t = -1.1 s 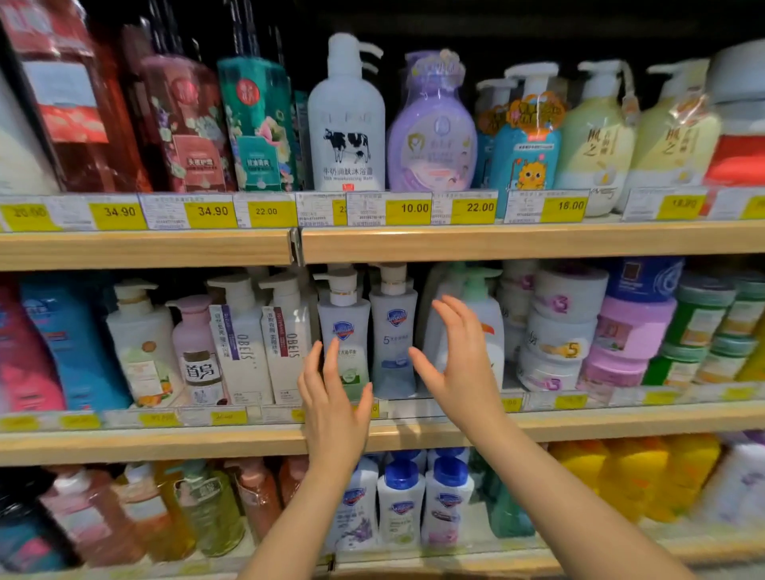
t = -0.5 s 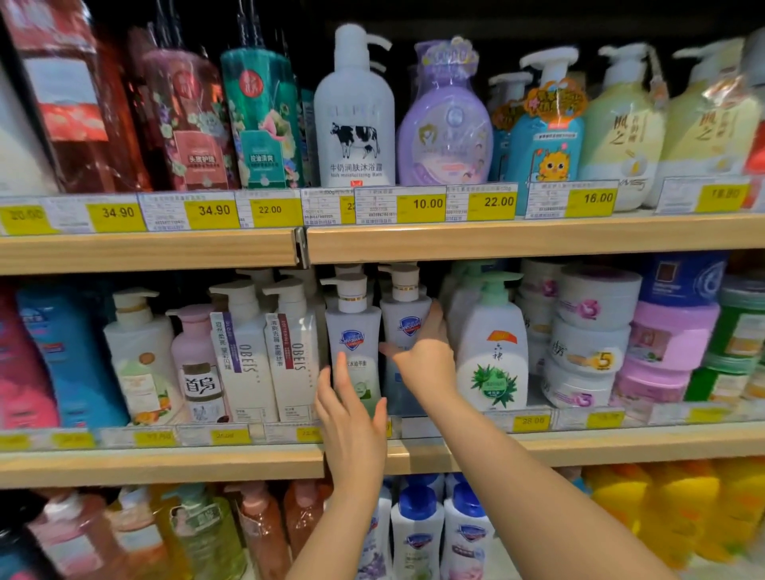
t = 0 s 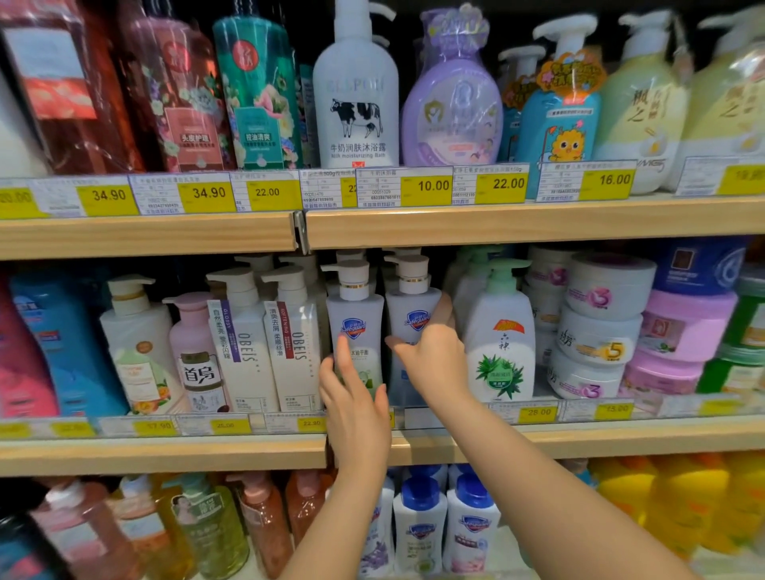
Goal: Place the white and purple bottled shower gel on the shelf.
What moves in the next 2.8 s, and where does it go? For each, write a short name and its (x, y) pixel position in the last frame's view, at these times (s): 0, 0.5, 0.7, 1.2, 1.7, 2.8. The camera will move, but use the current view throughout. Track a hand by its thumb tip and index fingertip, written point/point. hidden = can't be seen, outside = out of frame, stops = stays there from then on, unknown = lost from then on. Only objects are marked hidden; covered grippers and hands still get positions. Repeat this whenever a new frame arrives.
white bottle with green pump and leaf print: (498, 341) (498, 341) (498, 341) (493, 341) (486, 334) (482, 335)
left hand: (383, 389)/(342, 336) (382, 384)/(345, 330) (412, 381)/(388, 325) (438, 343)/(426, 293) (436, 338)/(425, 295) (439, 356)/(419, 320)
right hand: (387, 336)/(429, 324) (386, 337)/(428, 323) (419, 349)/(457, 306) (462, 377)/(539, 319) (455, 362)/(514, 334) (489, 350)/(521, 322)

